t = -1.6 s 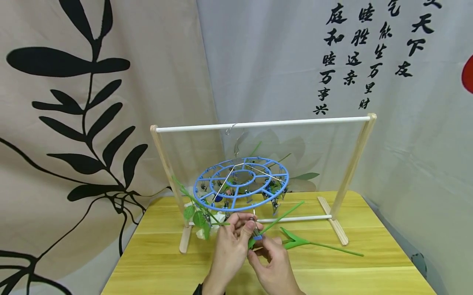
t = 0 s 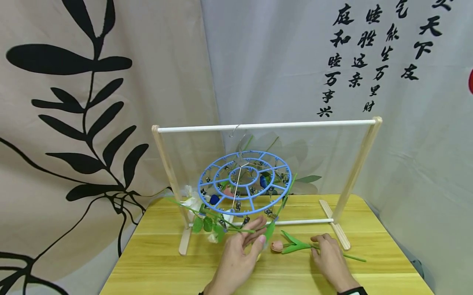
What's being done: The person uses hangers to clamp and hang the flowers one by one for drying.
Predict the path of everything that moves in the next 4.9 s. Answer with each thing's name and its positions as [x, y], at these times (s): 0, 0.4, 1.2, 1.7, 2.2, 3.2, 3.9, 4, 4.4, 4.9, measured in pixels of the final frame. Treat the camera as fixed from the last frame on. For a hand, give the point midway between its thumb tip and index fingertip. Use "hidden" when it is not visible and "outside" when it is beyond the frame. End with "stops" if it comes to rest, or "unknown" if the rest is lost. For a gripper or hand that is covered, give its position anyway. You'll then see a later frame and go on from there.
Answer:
pink tulip: [310, 246] [310, 246] [312, 251] [310, 252] [308, 254] [289, 254] [287, 238] [288, 236] [302, 232] [321, 225]
left hand: [262, 226] [265, 240] [263, 258] [263, 261] [269, 258] [277, 258] [276, 248] [278, 246] [289, 245] [295, 226]
right hand: [309, 245] [309, 247] [311, 252] [309, 252] [304, 255] [282, 255] [294, 243] [297, 236] [304, 227] [319, 219]

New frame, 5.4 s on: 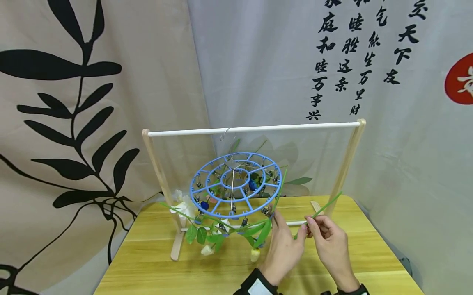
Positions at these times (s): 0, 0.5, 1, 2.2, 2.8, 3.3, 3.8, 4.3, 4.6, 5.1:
pink tulip: [305, 225] [302, 226] [296, 227] [278, 229] [279, 227] [274, 224] [269, 223] stops
blue round clip hanger: [236, 182] [235, 181] [233, 182] [227, 183] stops
left hand: [286, 214] [277, 204] [271, 201] [259, 207] stops
right hand: [304, 220] [302, 221] [295, 222] [277, 223] [279, 219] [280, 217] [276, 216] [273, 216] [273, 217] [278, 216]

